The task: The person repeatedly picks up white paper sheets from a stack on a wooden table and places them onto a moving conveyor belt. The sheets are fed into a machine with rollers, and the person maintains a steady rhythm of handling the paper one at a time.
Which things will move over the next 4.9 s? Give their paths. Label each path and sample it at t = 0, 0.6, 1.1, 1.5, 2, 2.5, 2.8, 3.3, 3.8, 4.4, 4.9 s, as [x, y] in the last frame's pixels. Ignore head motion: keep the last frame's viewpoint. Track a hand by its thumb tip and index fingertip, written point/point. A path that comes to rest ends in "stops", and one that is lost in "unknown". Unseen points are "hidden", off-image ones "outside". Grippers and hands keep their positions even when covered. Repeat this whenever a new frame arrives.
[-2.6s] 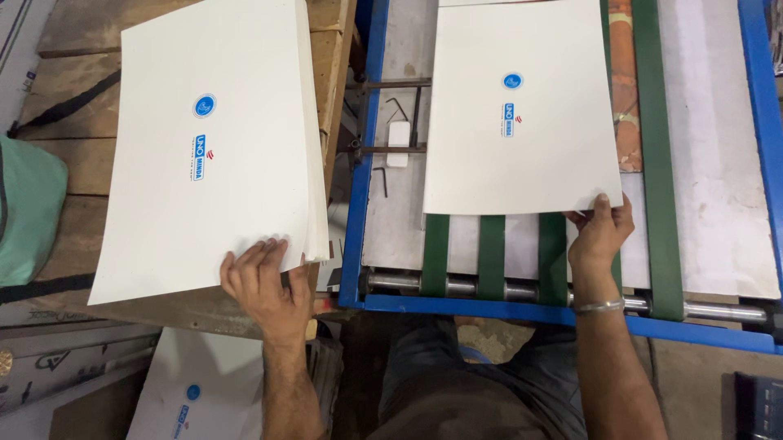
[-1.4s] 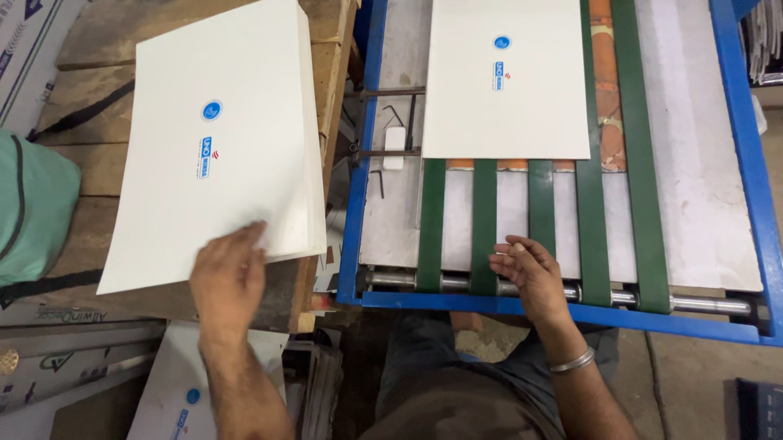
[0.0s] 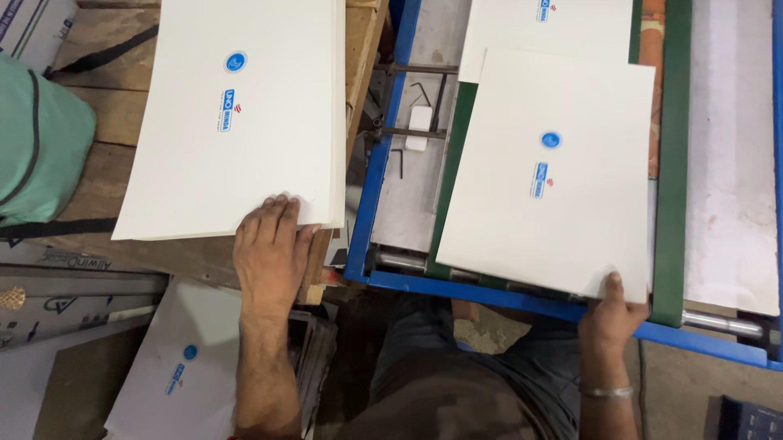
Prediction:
white paper sheet with blue logos: [547, 165] [533, 174] [558, 143] [503, 36] stops
white paper sheet with blue logos: [235, 94] [235, 94] [235, 94] [235, 94] [235, 94] [235, 94] [235, 94] [235, 94] [230, 101] [308, 154] [535, 149]
left hand: [314, 227]/[294, 203] [306, 231]/[292, 212] [307, 229]/[293, 212] [304, 224]/[289, 208] [307, 224]/[288, 205] [308, 223]/[288, 201] [307, 223]/[288, 203] [308, 224]/[286, 204] [287, 224]/[282, 201] [433, 321]/[423, 276] [307, 235]/[278, 201]
right hand: [614, 276]/[614, 271] [593, 281]/[596, 274] [594, 248]/[592, 240] [573, 271]/[565, 262] [558, 282]/[553, 271] [557, 283]/[553, 272] [556, 282]/[552, 271] [558, 282]/[554, 271] [536, 269]/[530, 257] [458, 257]/[449, 244] [607, 253]/[615, 243]

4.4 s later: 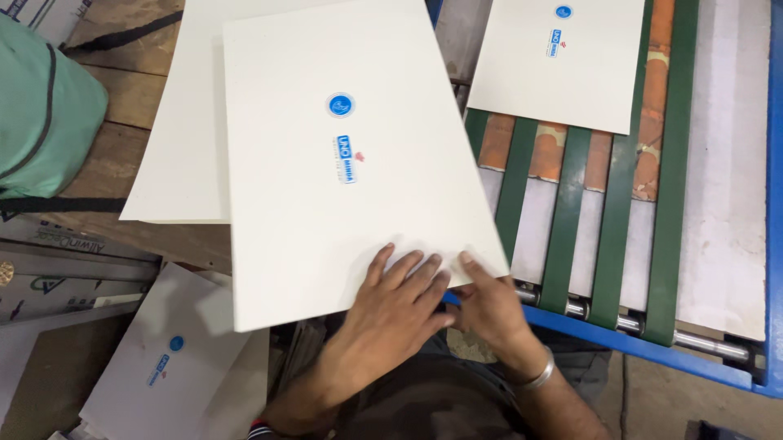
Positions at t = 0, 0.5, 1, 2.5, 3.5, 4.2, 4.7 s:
white paper sheet with blue logos: [346, 141] [559, 158] [541, 197] [564, 91] stops
white paper sheet with blue logos: [190, 110] [190, 110] [190, 110] [190, 110] [473, 136] [546, 200] [545, 202]
left hand: [446, 317]/[438, 273] [325, 223]/[299, 187] [314, 220]/[304, 195] [307, 216]/[298, 196] [392, 268]/[374, 224] [327, 224]/[316, 197] [331, 211]/[314, 189]
right hand: [471, 259]/[461, 246] [612, 268]/[620, 259] [591, 316]/[591, 313] [553, 277]/[537, 270] [569, 246]/[580, 228] [599, 309]/[608, 297] [594, 314]/[603, 301]

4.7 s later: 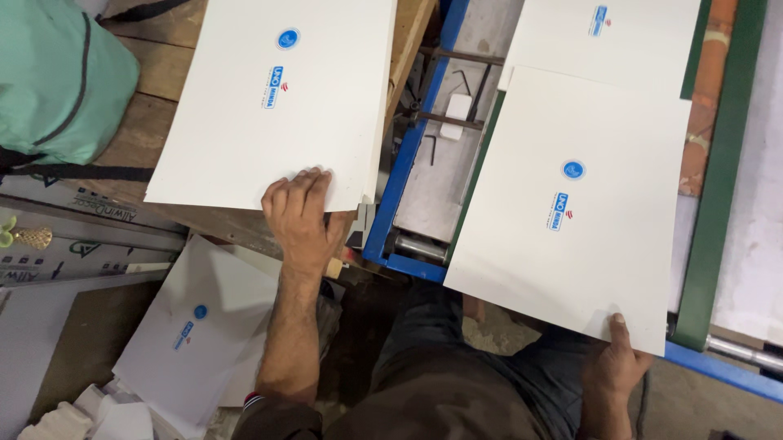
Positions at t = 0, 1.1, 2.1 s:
white paper sheet with blue logos: [568, 196] [558, 172] [567, 124]
right hand: [617, 316]/[627, 303] [611, 279]/[624, 271] [592, 290]/[588, 279]

